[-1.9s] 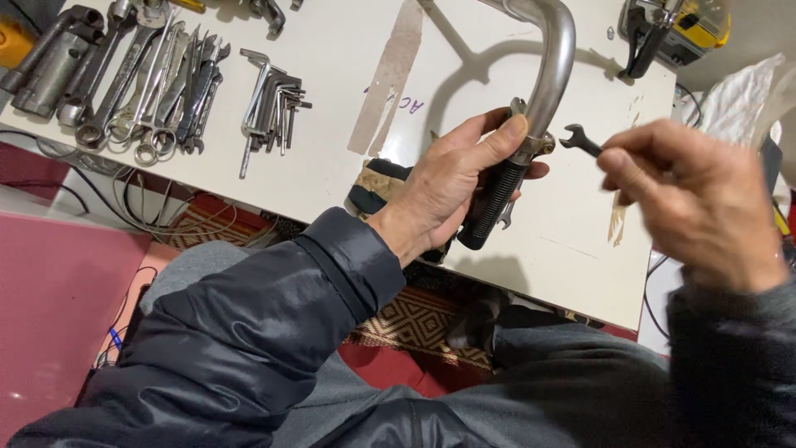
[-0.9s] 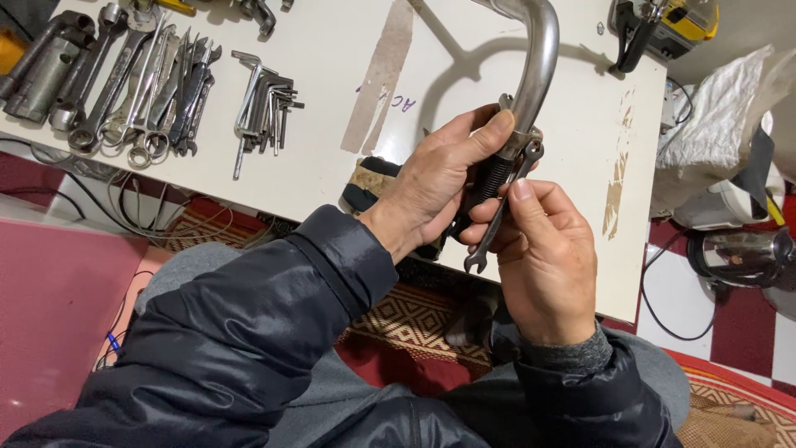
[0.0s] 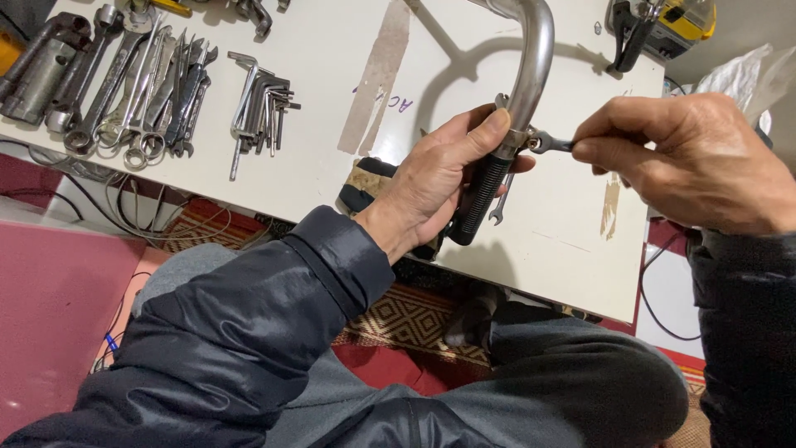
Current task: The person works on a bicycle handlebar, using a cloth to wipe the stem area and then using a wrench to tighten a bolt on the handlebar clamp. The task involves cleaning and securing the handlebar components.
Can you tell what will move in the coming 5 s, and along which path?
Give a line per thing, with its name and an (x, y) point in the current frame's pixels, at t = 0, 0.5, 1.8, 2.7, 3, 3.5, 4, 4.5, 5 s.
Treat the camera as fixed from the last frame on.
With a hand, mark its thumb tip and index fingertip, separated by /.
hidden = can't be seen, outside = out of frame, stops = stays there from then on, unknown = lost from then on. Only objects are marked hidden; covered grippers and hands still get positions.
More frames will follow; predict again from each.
small black open-end wrench: (580, 148) (583, 163) (543, 192) (578, 187) (575, 171) (538, 189) (570, 178) (530, 198) (515, 206)
left hand: (496, 117)/(518, 112) (500, 119)/(522, 110) (502, 119)/(525, 122) (499, 118)/(523, 110) (498, 120)/(520, 117) (495, 122)/(519, 121) (495, 122)/(517, 112) (499, 122)/(523, 122) (498, 117)/(524, 132)
right hand: (590, 153)/(583, 152) (586, 164)/(578, 173) (547, 185)/(539, 181) (583, 180)/(575, 177) (531, 167)/(551, 162) (533, 139)/(543, 140) (524, 174)/(556, 167) (533, 190)/(522, 188) (524, 192)/(513, 192)

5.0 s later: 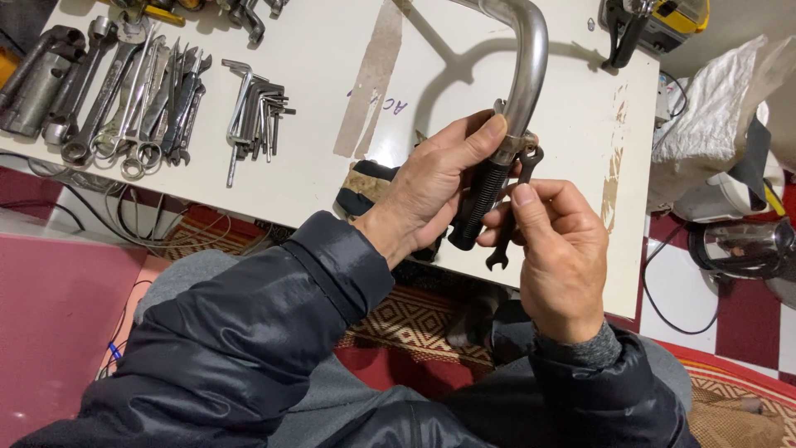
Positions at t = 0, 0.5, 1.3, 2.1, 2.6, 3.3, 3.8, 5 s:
small black open-end wrench: (514, 209) (501, 210) (555, 197) (521, 205) (579, 171) (510, 210) (577, 165) (514, 209)
left hand: (496, 120)/(522, 134) (495, 123)/(520, 142) (498, 123)/(522, 114) (501, 120)/(526, 130) (503, 123)/(524, 119) (497, 122)/(524, 140) (503, 127)/(522, 121) (500, 123)/(527, 135)
right hand: (523, 194)/(512, 194) (519, 192)/(503, 190) (558, 195)/(551, 189) (531, 187)/(520, 187) (574, 171)/(572, 175) (527, 187)/(513, 191) (574, 166)/(569, 166) (530, 189)/(518, 189)

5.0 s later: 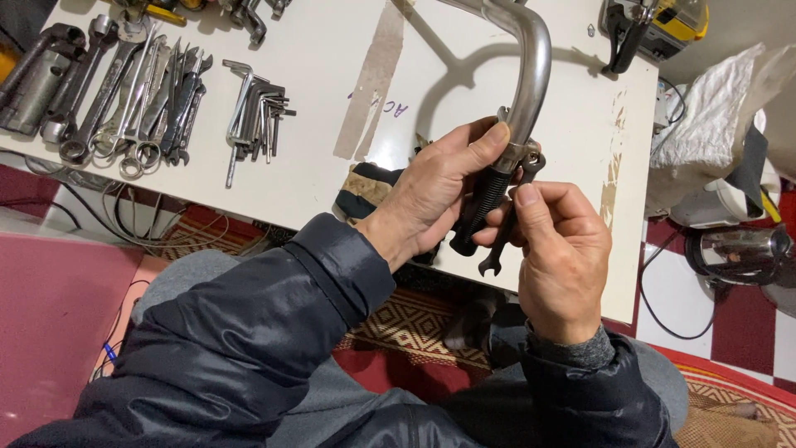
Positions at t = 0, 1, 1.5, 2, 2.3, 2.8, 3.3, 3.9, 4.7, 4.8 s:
small black open-end wrench: (511, 214) (585, 185) (522, 210) (542, 204) (569, 175) (550, 215) (515, 211) (570, 175) (515, 214) (513, 215)
left hand: (498, 130)/(525, 141) (498, 131)/(522, 130) (497, 133)/(521, 134) (498, 133)/(519, 130) (496, 132)/(517, 127) (502, 133)/(522, 128) (496, 128)/(523, 142) (499, 134)/(521, 129) (497, 134)/(524, 139) (498, 133)/(522, 142)
right hand: (528, 195)/(516, 195) (574, 190)/(572, 187) (531, 192)/(520, 192) (540, 191)/(534, 189) (563, 176)/(563, 178) (550, 204)/(546, 203) (527, 193)/(517, 194) (567, 176)/(565, 179) (528, 195)/(517, 194) (528, 192)/(516, 194)

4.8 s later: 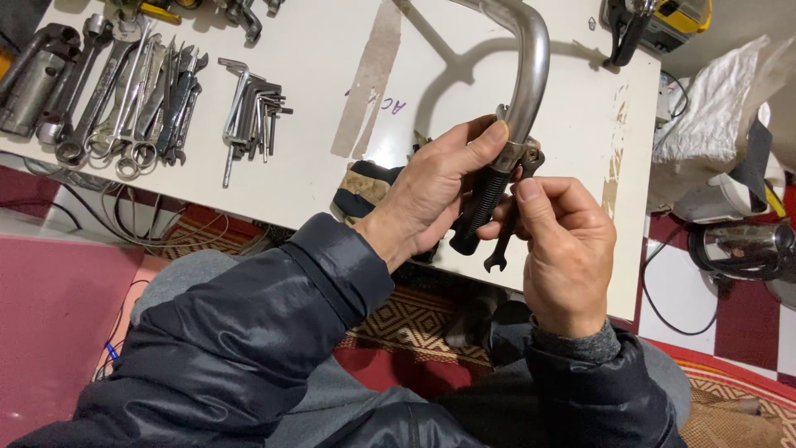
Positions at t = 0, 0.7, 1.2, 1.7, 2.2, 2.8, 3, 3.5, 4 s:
small black open-end wrench: (514, 212) (569, 176) (541, 208) (526, 205) (566, 172) (534, 208) (515, 209) (550, 201) (582, 178)
right hand: (530, 188)/(517, 190) (565, 176)/(562, 179) (547, 192)/(543, 195) (536, 185)/(525, 186) (561, 174)/(560, 178) (539, 191)/(528, 189) (527, 186)/(516, 188) (546, 180)/(538, 182) (572, 178)/(574, 185)

